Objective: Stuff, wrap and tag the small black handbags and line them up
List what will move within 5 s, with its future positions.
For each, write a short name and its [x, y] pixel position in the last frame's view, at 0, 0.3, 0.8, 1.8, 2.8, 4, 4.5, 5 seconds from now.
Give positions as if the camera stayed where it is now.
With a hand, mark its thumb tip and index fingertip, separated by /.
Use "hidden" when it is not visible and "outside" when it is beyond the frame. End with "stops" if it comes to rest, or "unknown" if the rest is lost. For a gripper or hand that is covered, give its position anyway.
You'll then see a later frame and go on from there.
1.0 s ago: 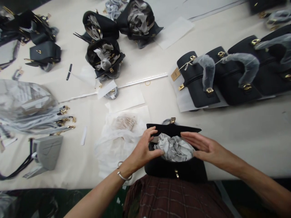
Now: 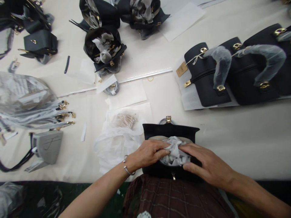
crumpled grey stuffing paper: [174, 151] [173, 150] [171, 144] hidden hidden hidden hidden hidden
white foam wrapping sheet: [110, 165] [110, 165] [110, 165] [110, 165] [110, 165] [110, 165] [106, 183] outside
left hand: [170, 153]/[174, 153] [169, 156]/[158, 156] [168, 157]/[170, 151] [173, 150]/[170, 142] [173, 164]/[170, 146] [125, 161]/[128, 155] [100, 153]/[99, 157] [55, 183]/[65, 168]
right hand: [184, 165]/[176, 150] [176, 176]/[181, 173] [172, 166]/[166, 153] [166, 151]/[168, 149] [178, 144]/[173, 133] [169, 143]/[172, 128] [169, 144]/[172, 126] [178, 139]/[183, 124]

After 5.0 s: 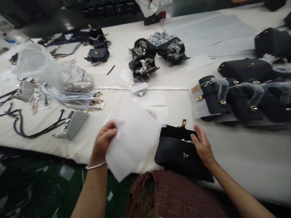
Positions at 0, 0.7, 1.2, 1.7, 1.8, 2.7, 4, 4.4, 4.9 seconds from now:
white foam wrapping sheet: [132, 138] [186, 160] [189, 161] [186, 158] [186, 157] [183, 154] [182, 154] [185, 157] [185, 158]
left hand: [117, 125]/[118, 122] [176, 143]/[177, 138] [189, 168]/[192, 162] [185, 167]/[189, 164] [185, 167]/[188, 163] [183, 160]/[185, 156] [184, 158]/[181, 156] [182, 159]/[182, 159] [184, 168]/[185, 161]
right hand: [193, 134]/[197, 125] [194, 147]/[195, 148] [191, 147]/[193, 147] [180, 167]/[184, 149] [179, 166]/[182, 149] [189, 157]/[186, 152] [185, 156]/[183, 152] [200, 145]/[197, 141] [186, 128]/[184, 125]

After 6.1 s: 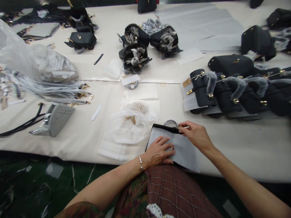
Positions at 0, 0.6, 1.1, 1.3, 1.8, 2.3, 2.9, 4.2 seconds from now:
white foam wrapping sheet: [174, 149] [172, 152] [171, 154] [169, 154] [168, 153] [172, 156] [174, 159] [175, 159]
left hand: [174, 166]/[174, 153] [183, 151]/[177, 140] [169, 152]/[167, 145] [166, 150]/[165, 143] [162, 150]/[159, 145] [170, 156]/[174, 150] [171, 159]/[175, 153] [170, 160]/[172, 155]
right hand: [179, 128]/[177, 127] [175, 134]/[172, 134] [176, 150]/[173, 149] [176, 150]/[174, 149] [175, 151]/[173, 149] [180, 157]/[173, 153] [176, 148]/[174, 150] [175, 148]/[174, 152]

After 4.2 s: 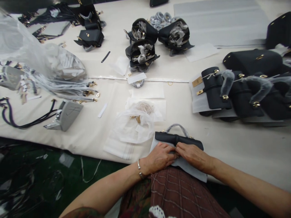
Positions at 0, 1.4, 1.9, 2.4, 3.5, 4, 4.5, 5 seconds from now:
small black handbag: [179, 148] [191, 136] stops
white foam wrapping sheet: [180, 162] [185, 144] [186, 143] hidden hidden hidden hidden hidden
brown hang tag with string: hidden [135, 120] [136, 120] [121, 146] [152, 141] [150, 150] [150, 157] [138, 151]
left hand: [174, 163]/[177, 158] [142, 129]/[143, 126] [132, 120]/[133, 123] [128, 132]/[126, 133] [150, 145]/[150, 140] [149, 150]/[146, 149] [147, 157]/[144, 154] [136, 149]/[136, 148]
right hand: [181, 151]/[179, 156] [202, 143]/[220, 128] unknown

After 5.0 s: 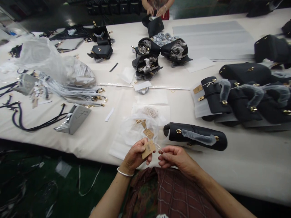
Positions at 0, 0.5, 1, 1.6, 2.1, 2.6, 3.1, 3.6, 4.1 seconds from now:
brown hang tag with string: [148, 149] [153, 149] [165, 158] hidden hidden [179, 138] [180, 139] [175, 135] outside
left hand: [146, 149]/[145, 148] [150, 148]/[149, 149] [162, 155]/[159, 154] [194, 131]/[197, 132] [188, 120]/[185, 125] [181, 121]/[177, 127] [174, 132]/[173, 136] [173, 132]/[170, 131] [155, 122]/[153, 122]
right hand: [161, 154]/[160, 153] [166, 147]/[163, 151] [195, 148]/[192, 152] [191, 135]/[186, 130] [185, 142]/[184, 142] [181, 138]/[180, 145] [184, 137]/[180, 139] [180, 135]/[175, 136] [227, 148]/[235, 142]

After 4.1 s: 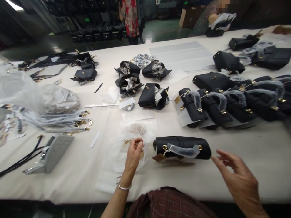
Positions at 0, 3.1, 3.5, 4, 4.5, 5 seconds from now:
small black handbag: [153, 96] [158, 112] [208, 159] [211, 154] [199, 162] [192, 164]
crumpled grey stuffing paper: [158, 95] [154, 109] [199, 165] [216, 153] [207, 154] [192, 151]
left hand: [142, 141]/[141, 141] [146, 114]/[147, 114] [189, 179]/[197, 168] [198, 161]/[197, 162] [200, 167]/[194, 160] [195, 167]/[183, 160]

